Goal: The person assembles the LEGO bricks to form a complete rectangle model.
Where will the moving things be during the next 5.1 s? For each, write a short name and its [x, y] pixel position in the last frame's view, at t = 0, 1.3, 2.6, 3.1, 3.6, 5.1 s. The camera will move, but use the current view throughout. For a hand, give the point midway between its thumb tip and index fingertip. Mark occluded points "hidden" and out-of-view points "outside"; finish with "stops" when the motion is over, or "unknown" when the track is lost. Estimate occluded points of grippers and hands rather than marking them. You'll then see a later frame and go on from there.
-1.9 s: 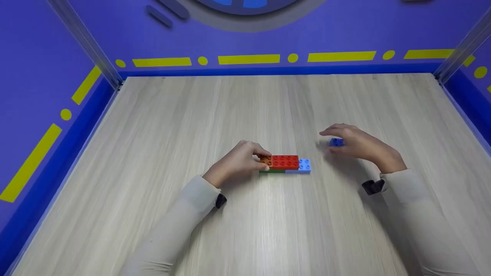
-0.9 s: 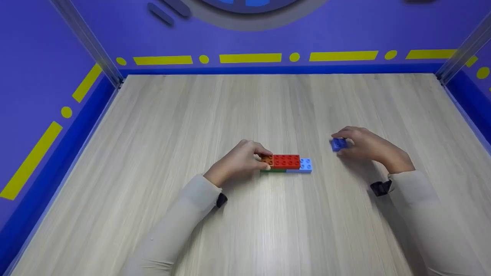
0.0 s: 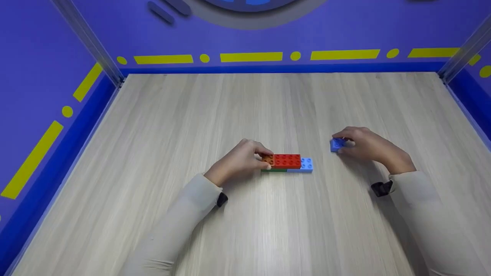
small blue square LEGO brick: [337, 145] [319, 152] [308, 159] stops
right hand: [339, 147] [320, 156] [310, 164] stops

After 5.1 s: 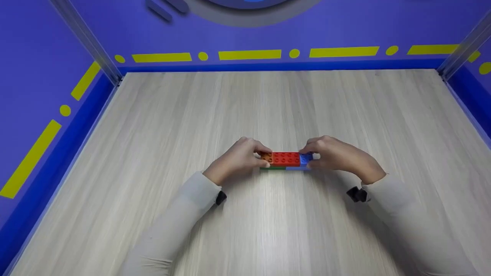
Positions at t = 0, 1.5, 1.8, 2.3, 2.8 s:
small blue square LEGO brick: [305, 159] [303, 147] [301, 139] [299, 129] [298, 123]
multicolored LEGO brick assembly: [285, 161] [283, 151] [281, 143] [281, 133] [282, 126]
left hand: [274, 162] [268, 148] [267, 139] [266, 128] [266, 122]
right hand: [307, 163] [304, 152] [303, 142] [302, 130] [302, 123]

